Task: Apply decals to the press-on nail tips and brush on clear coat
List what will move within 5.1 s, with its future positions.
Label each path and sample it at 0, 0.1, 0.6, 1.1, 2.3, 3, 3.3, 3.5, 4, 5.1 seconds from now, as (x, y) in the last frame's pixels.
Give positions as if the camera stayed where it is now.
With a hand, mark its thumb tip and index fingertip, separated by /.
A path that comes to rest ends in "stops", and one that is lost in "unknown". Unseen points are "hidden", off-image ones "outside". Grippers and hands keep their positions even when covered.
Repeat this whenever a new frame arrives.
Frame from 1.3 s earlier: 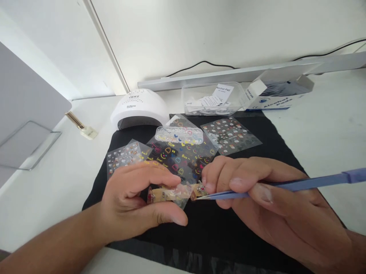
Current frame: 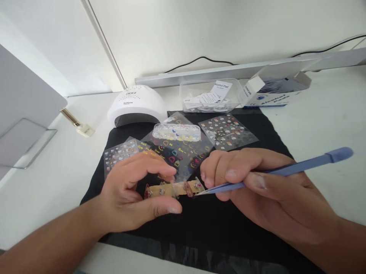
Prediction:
blue tweezers: (272, 174) (273, 171) (269, 162) hidden (243, 170) (243, 168) (243, 168) stops
clear decal sheet with colorful doodles: (177, 149) (163, 148) (164, 152) stops
wooden stick with press-on nail tips: (173, 190) (173, 190) (173, 190) (173, 196) (176, 189) (177, 189) (177, 189) (177, 189) (177, 189) (180, 193)
left hand: (183, 211)/(179, 176) (174, 186)/(171, 163) (157, 163)/(154, 147) (157, 190)/(176, 180) (160, 184)/(179, 182) (160, 183)/(178, 179) (160, 183)/(178, 179) (161, 183)/(178, 179) (161, 183)/(179, 179) (176, 209)/(197, 213)
right hand: (248, 175)/(234, 184) (248, 172)/(234, 180) (238, 162)/(230, 170) (261, 189)/(245, 197) (216, 181)/(214, 188) (217, 182)/(215, 189) (217, 183)/(215, 189) (217, 182)/(214, 188) (216, 182)/(214, 188) (217, 182)/(219, 191)

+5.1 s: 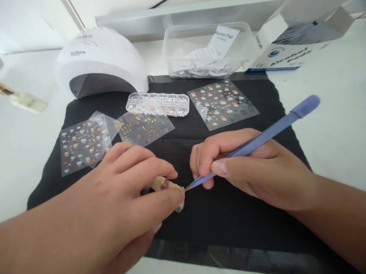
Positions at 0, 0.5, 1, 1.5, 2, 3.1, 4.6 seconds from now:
blue tweezers: (252, 145) (254, 146) (256, 145) (260, 126) (276, 123) (283, 119) (282, 119)
left hand: (148, 200)/(175, 204) (152, 201)/(179, 203) (151, 202)/(178, 202) (153, 203)/(181, 199) (154, 197)/(182, 190) (168, 197)/(190, 201) (182, 211)/(184, 197)
right hand: (204, 166)/(206, 179) (204, 166)/(205, 178) (208, 167)/(207, 177) (229, 125)/(232, 142) (247, 109)/(247, 129) (246, 108)/(250, 127) (245, 112)/(256, 127)

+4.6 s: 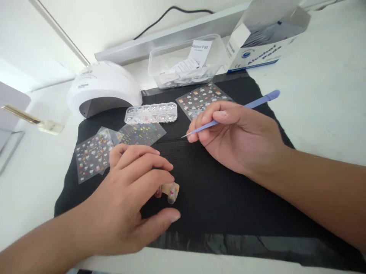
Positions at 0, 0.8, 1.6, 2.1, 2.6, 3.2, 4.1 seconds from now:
blue tweezers: (230, 116) (232, 116) (232, 116) (232, 116) (228, 114) (229, 109) (218, 113)
left hand: (173, 199)/(173, 188) (164, 198)/(174, 193) (171, 200)/(173, 194) (141, 179)/(147, 179) (155, 188)/(157, 178) (115, 165)/(125, 142) (112, 127)/(112, 119)
right hand: (208, 113)/(213, 124) (208, 111)/(210, 124) (210, 112)/(212, 124) (209, 112)/(213, 124) (207, 109)/(208, 122) (210, 106)/(210, 118) (193, 117)/(190, 127)

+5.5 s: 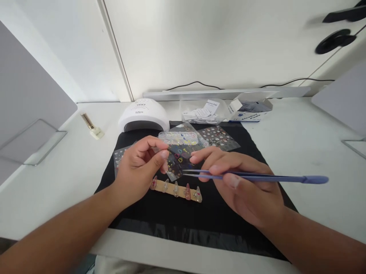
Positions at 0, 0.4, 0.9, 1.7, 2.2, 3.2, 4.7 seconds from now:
blue tweezers: (253, 177) (249, 167) (248, 180) (228, 172) (223, 169) (233, 171) (251, 192)
clear decal sheet with colorful doodles: (181, 151) (185, 154) (174, 140) (173, 140) (173, 141) (177, 144) (193, 154)
left hand: (169, 151)/(168, 148) (181, 177)/(187, 160) (171, 158)/(170, 145) (167, 158)/(170, 146) (166, 159)/(171, 150) (169, 163)/(175, 151) (183, 178)/(190, 161)
right hand: (227, 176)/(213, 175) (230, 166)/(221, 163) (231, 180)/(221, 175) (221, 174)/(212, 170) (217, 173)/(209, 168) (225, 175)/(214, 170) (225, 197)/(219, 189)

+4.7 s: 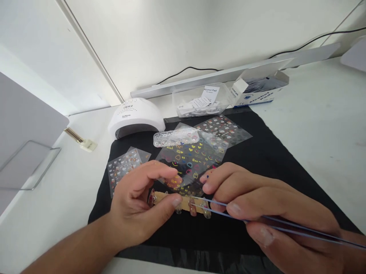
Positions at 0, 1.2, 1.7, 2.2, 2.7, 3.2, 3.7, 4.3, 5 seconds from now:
blue tweezers: (277, 225) (271, 211) (280, 213) (288, 225) (276, 223) (280, 228) (272, 235) (276, 243) (280, 233)
clear decal sheet with colorful doodles: (190, 158) (190, 165) (190, 163) (193, 164) (194, 168) (194, 175) (193, 182) (189, 182) (185, 176)
left hand: (178, 194)/(181, 174) (182, 196)/(184, 181) (178, 198)/(179, 181) (174, 197)/(174, 170) (177, 193)/(179, 177) (177, 199)/(175, 179) (177, 199)/(178, 175) (182, 200)/(187, 181) (178, 194)/(180, 186)
right hand: (236, 225)/(224, 223) (251, 211)/(227, 205) (254, 216)/(234, 214) (248, 231)/(240, 227) (243, 229)/(231, 221) (240, 234)/(229, 233) (263, 257)/(232, 244) (252, 252)/(222, 244) (259, 248)/(233, 236)

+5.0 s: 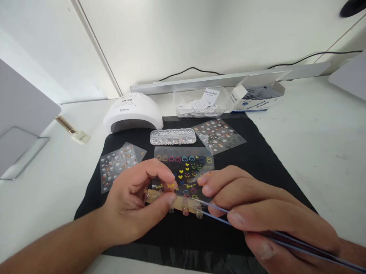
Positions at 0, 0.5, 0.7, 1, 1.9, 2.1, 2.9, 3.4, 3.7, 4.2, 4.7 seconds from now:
blue tweezers: (274, 236) (280, 231) (282, 232) (286, 234) (291, 240) (286, 238) (270, 243) (273, 243) (271, 251) (274, 252) (282, 246)
clear decal sheet with colorful doodles: (183, 175) (180, 173) (178, 173) (176, 173) (185, 177) (183, 187) (178, 185) (179, 189) (178, 194) (176, 193) (179, 194)
left hand: (173, 192)/(176, 184) (168, 190)/(173, 184) (166, 187)/(170, 183) (164, 184)/(168, 181) (171, 199)/(176, 172) (169, 197)/(174, 165) (175, 193)/(179, 175) (174, 192)/(180, 180) (174, 193)/(178, 173) (175, 193)/(181, 174) (174, 193)/(174, 169)
right hand: (252, 249)/(228, 236) (255, 235)/(234, 224) (257, 236)/(236, 224) (253, 235)/(233, 228) (247, 237)/(240, 232) (240, 235)/(231, 228) (229, 237)/(221, 235) (231, 237)/(224, 238) (244, 258)/(221, 243) (255, 255)/(230, 245) (235, 235)/(225, 235)

